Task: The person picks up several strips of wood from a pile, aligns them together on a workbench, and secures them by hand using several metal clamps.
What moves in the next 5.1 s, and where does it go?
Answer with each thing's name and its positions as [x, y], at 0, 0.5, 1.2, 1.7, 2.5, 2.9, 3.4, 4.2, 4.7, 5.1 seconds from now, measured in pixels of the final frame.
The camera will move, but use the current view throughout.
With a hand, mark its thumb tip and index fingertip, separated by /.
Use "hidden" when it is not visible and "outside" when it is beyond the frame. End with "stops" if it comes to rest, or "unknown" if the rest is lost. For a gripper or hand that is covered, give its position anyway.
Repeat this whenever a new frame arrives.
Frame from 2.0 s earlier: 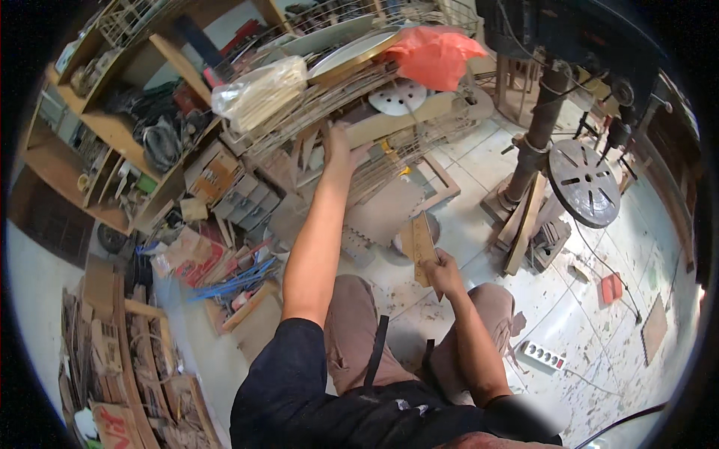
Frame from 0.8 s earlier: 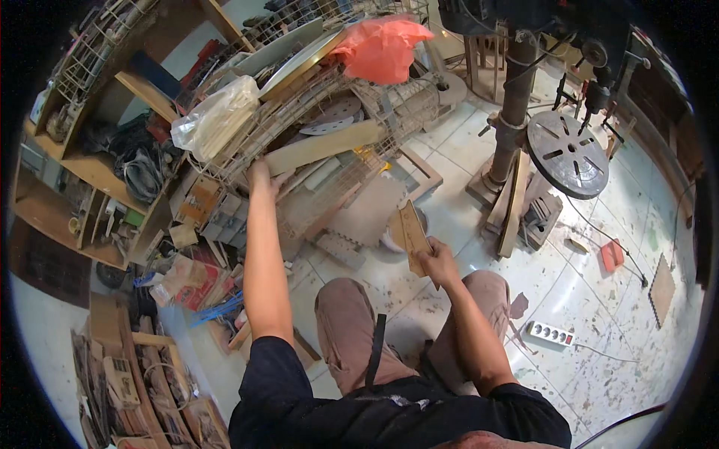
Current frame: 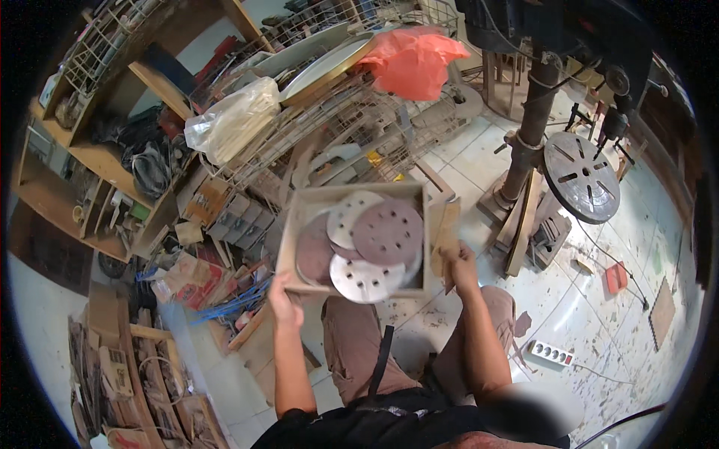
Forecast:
wooden box of sanding discs: [357, 241] [408, 273] [443, 278] [432, 269] [422, 267] [417, 266] [376, 230] [368, 234] stops
flat wooden templates with holes: [446, 233] [515, 227] [521, 229] [454, 245] [436, 239] [489, 230] [494, 230] [493, 229] [487, 229] [487, 228]
long thin grey-green strip: hidden [339, 173] [339, 173] [339, 173] [339, 173] [339, 173] [339, 173] [339, 173] [339, 173] [352, 159]
left hand: [282, 272]/[290, 264] [354, 304]/[359, 299] [409, 307]/[408, 292] [399, 304]/[392, 279] [392, 302]/[394, 293] [395, 299]/[398, 298] [349, 259]/[353, 254] [345, 258]/[346, 256] [317, 199]/[307, 179] [309, 191]/[299, 162]
right hand: [444, 249]/[444, 245] [508, 232]/[511, 226] [514, 239]/[517, 233] [461, 260]/[466, 251] [446, 257]/[453, 250] [485, 239]/[488, 233] stops

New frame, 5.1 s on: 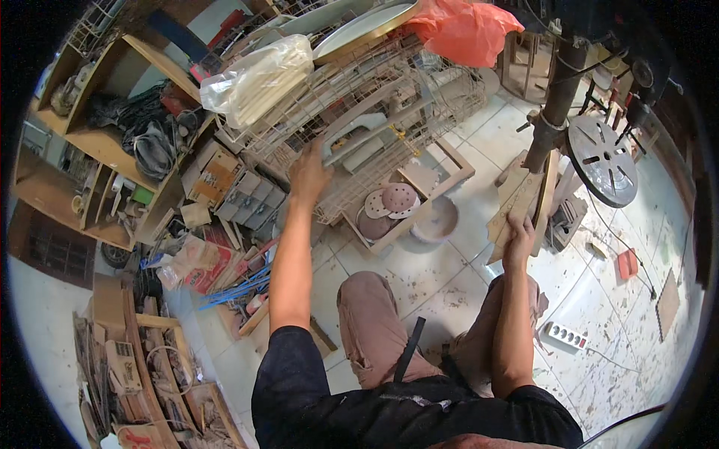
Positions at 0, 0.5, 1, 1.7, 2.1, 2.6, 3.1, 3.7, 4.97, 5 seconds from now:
flat wooden templates with holes: [513, 207] [510, 208] [508, 207] [507, 212] [458, 171] [466, 190] [486, 207] [492, 217] [474, 180] [477, 181]
left hand: [329, 165]/[319, 135] [327, 155]/[317, 133] [356, 167]/[333, 136] [359, 175]/[340, 159] [357, 192]/[352, 188] [353, 190]/[349, 183] [350, 191]/[348, 183] [342, 194]/[339, 186] [340, 184]/[337, 181] [339, 184]/[336, 180]
right hand: [514, 214]/[512, 207] [510, 214]/[507, 208] [507, 213]/[504, 207] [503, 212]/[498, 206] [461, 173]/[450, 172] [470, 190]/[459, 185] [491, 211]/[479, 206] [492, 223]/[480, 219] [480, 184]/[471, 176] [482, 187]/[473, 179]

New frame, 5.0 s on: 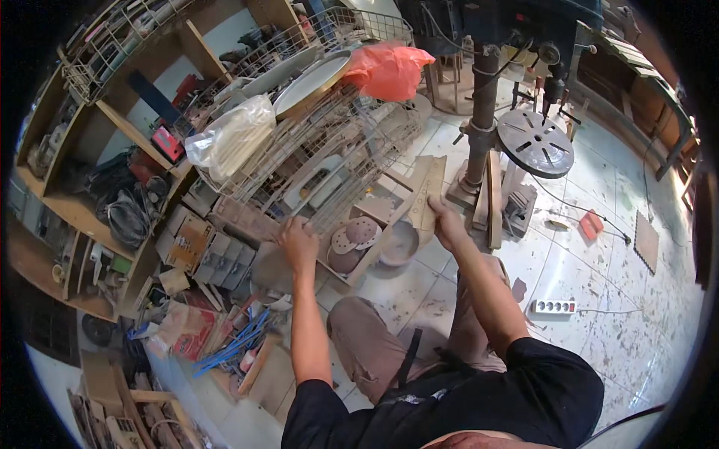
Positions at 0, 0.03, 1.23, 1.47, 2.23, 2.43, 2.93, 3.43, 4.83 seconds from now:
flat wooden templates with holes: [425, 194] [427, 195] [378, 205] [330, 170] [331, 185] stops
round gold-rimmed tray: [313, 83] [313, 83] [313, 83] [313, 83] [301, 67] [301, 55] [328, 43] [310, 61] [292, 18]
red plastic bag: [388, 71] [388, 71] [388, 71] [388, 71] [350, 60] [340, 60] [362, 51] [354, 60] [338, 40]
left hand: [308, 225]/[304, 222] [307, 225]/[304, 222] [317, 247]/[310, 241] [302, 252]/[297, 246] [306, 312]/[299, 307] [345, 325]/[340, 319] [349, 322]/[340, 316] [352, 312]/[344, 306] [342, 307]/[337, 303]
right hand: [431, 196]/[421, 192] [433, 198]/[423, 194] [392, 198]/[380, 203] [341, 176]/[348, 169] [342, 36]/[337, 36] [335, 25]/[335, 25] [368, 10]/[365, 11] [351, 40]/[353, 35] [320, 3]/outside

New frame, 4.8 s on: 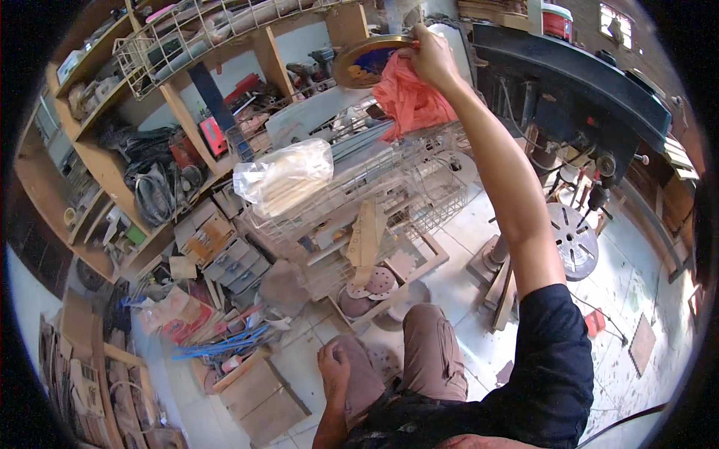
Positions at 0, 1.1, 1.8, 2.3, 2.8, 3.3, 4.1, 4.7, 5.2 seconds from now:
round gold-rimmed tray: [373, 62] hidden [363, 115] stops
red plastic bag: [411, 99] [443, 112] stops
clear plastic bag of pale strips: [284, 177] [284, 177] [282, 180] [316, 104] [375, 50] [391, 61] [412, 79] stops
long sanding block: [359, 171] [359, 171] [359, 171] [359, 171] [359, 171] [359, 171] [359, 171] [359, 171] [326, 159]
left hand: [339, 349]/[336, 343] [327, 350]/[319, 343] stops
right hand: [403, 51]/[415, 36] [297, 171]/[286, 127] [294, 179]/[292, 154] [323, 59]/[323, 49] [388, 24]/[389, 13] [356, 106]/[360, 101] [357, 139]/[357, 135] [344, 144]/[349, 135] [329, 160]/[332, 145]

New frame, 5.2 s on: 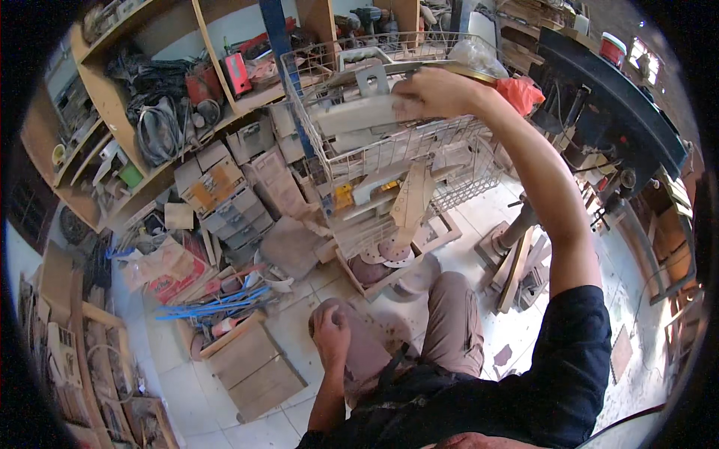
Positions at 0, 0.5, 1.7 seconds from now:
long sanding block: [376, 112] [379, 92] [386, 101]
right hand: [402, 110]/[403, 97] [403, 89]/[405, 76] [422, 98]/[418, 83]

